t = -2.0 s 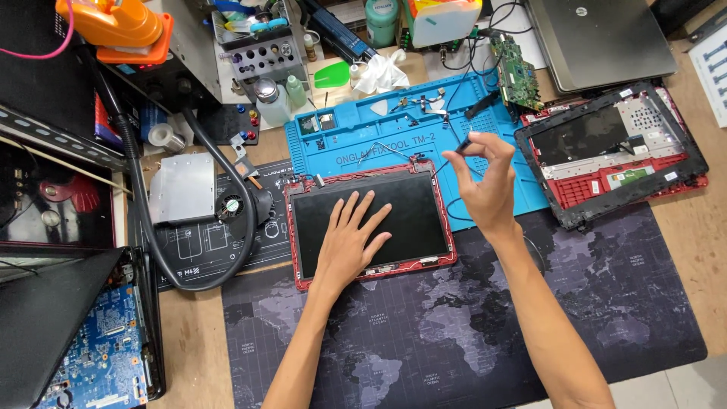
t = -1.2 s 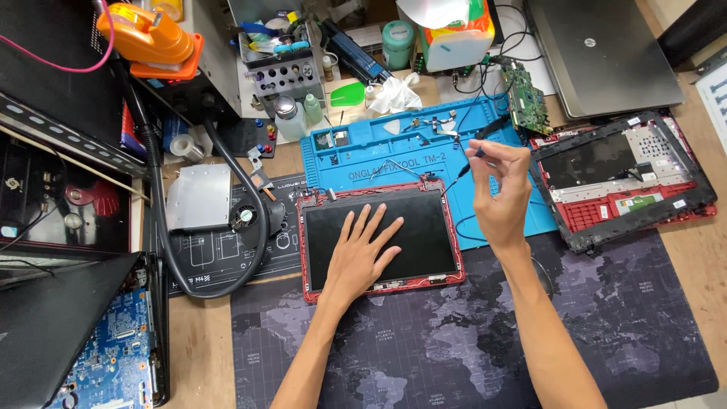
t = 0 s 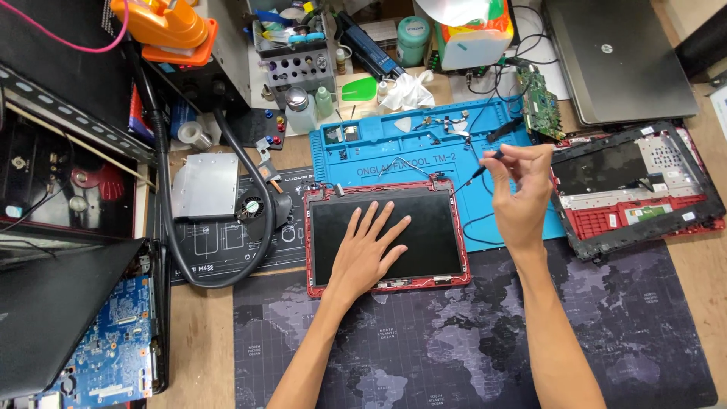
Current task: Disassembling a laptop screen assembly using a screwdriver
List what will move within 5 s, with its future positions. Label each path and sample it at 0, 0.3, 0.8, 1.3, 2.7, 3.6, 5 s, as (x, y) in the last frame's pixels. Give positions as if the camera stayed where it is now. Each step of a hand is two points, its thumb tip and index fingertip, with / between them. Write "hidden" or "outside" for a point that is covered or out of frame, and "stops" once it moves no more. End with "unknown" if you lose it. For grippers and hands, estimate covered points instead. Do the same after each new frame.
black-handled precision screwdriver: (479, 172) (474, 170) (476, 172) (499, 174) (480, 188) (420, 201) (417, 202)
left hand: (406, 247)/(411, 218) (406, 247)/(409, 218) (405, 247)/(409, 218) (405, 244)/(407, 219) (415, 147)/(417, 139) (347, 210)/(350, 215) (352, 214)/(356, 220)
right hand: (489, 156)/(502, 149) (481, 156)/(497, 145) (482, 158)/(509, 145) (499, 176)/(509, 160) (478, 186)/(483, 173) (440, 193)/(442, 186) (442, 198)/(447, 191)

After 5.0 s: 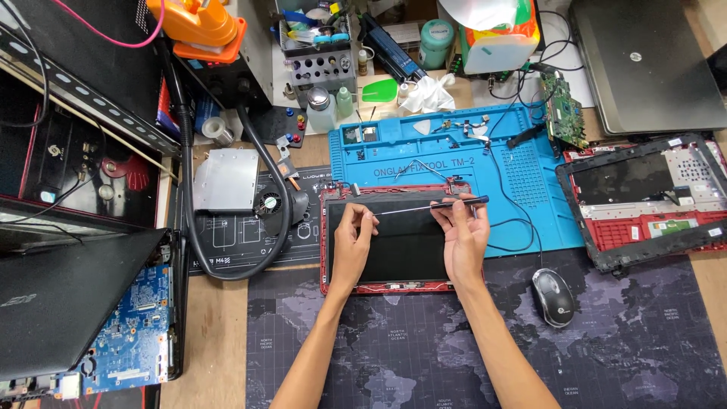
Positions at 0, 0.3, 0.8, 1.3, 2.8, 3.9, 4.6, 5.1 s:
black-handled precision screwdriver: (433, 206) (433, 206) (432, 206) (434, 201) (318, 173) stops
left hand: (368, 214)/(371, 221) (368, 214)/(372, 221) (368, 214)/(373, 216) (309, 209)/(311, 215) (331, 227)/(315, 205) (331, 227)/(328, 217) stops
right hand: (459, 203)/(464, 196) (459, 203)/(464, 197) (456, 204)/(463, 197) (459, 200)/(466, 192) (316, 174)/(318, 150) (320, 159)/(322, 142) (315, 161)/(316, 147) (318, 168)/(320, 152)

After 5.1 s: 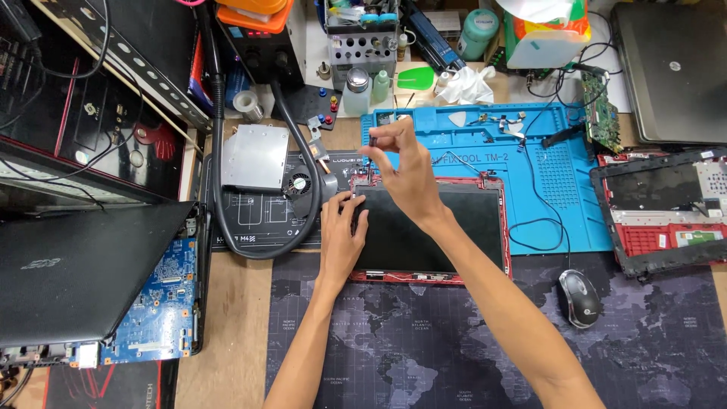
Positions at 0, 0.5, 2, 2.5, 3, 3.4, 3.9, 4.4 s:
black-handled precision screwdriver: (371, 153) (423, 147) (531, 173) (532, 171) (532, 170) (532, 170) (532, 187) (503, 196)
left hand: (365, 212)/(363, 201) (366, 212)/(365, 202) (458, 156)/(451, 156) (468, 147)/(469, 142) (470, 145)/(471, 140) (474, 143)/(471, 143) (440, 192)/(438, 189) (426, 212)/(426, 210)
right hand: (368, 149)/(375, 133) (412, 151)/(452, 115) (529, 177)/(524, 161) (530, 176)/(524, 160) (530, 175)/(524, 162) (530, 176)/(523, 161) (541, 175)/(532, 166) (521, 189)/(526, 182)

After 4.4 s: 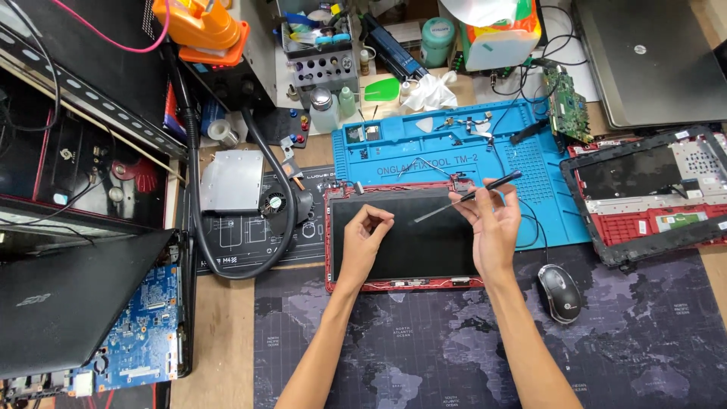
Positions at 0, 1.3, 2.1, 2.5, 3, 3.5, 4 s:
black-handled precision screwdriver: (466, 198) (450, 201) (452, 203) (451, 203) (450, 203) (450, 203) (457, 200)
left hand: (393, 220)/(392, 218) (389, 216)/(387, 215) (388, 216)/(386, 214) (387, 216)/(384, 214) (389, 216)/(384, 214) (389, 216)/(384, 214) (384, 212)/(380, 201)
right hand: (481, 190)/(488, 182) (468, 199)/(476, 190) (469, 200)/(475, 191) (469, 200)/(475, 192) (469, 199)/(474, 193) (466, 199)/(473, 193) (475, 197)/(484, 188)

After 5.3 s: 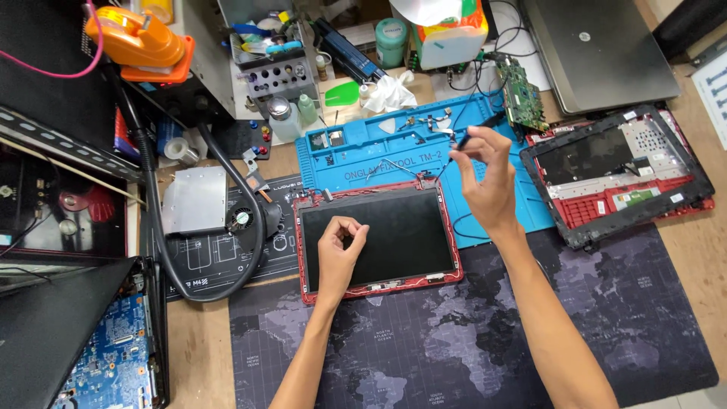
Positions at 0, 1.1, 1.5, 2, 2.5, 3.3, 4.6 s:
left hand: (366, 227)/(357, 237) (367, 227)/(354, 241) (365, 225)/(361, 227) (364, 225)/(360, 233) (316, 205)/(334, 188) (319, 189)/(322, 190) (308, 216)/(309, 199)
right hand: (454, 152)/(472, 128) (463, 136)/(484, 127) (462, 133)/(475, 125) (455, 136)/(465, 132) (460, 137)/(477, 127) stops

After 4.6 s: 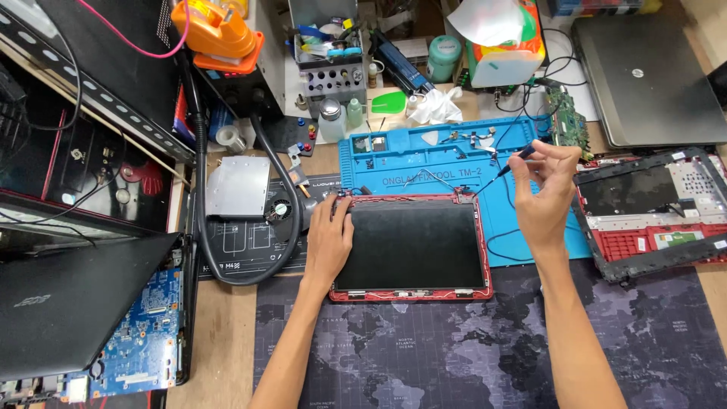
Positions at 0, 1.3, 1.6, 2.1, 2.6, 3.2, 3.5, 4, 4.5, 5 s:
black-handled precision screwdriver: (504, 170) (304, 95) hidden hidden hidden hidden hidden hidden hidden hidden
left hand: (347, 216)/(349, 200) (344, 216)/(347, 199) (345, 217)/(346, 198) (345, 215)/(347, 199) (345, 215)/(349, 199) (346, 216)/(350, 198) (346, 216)/(350, 198) (349, 216)/(352, 204) (432, 254)/(439, 234) (458, 254)/(468, 231)
right hand: (517, 156)/(538, 146) (303, 99)/(301, 100) (306, 101)/(297, 90) (361, 188)/(367, 179) (365, 193)/(361, 185) (371, 191)/(363, 188) (375, 193)/(365, 192) (376, 196)/(367, 192) (472, 225)/(469, 214) (574, 215)/(585, 208)

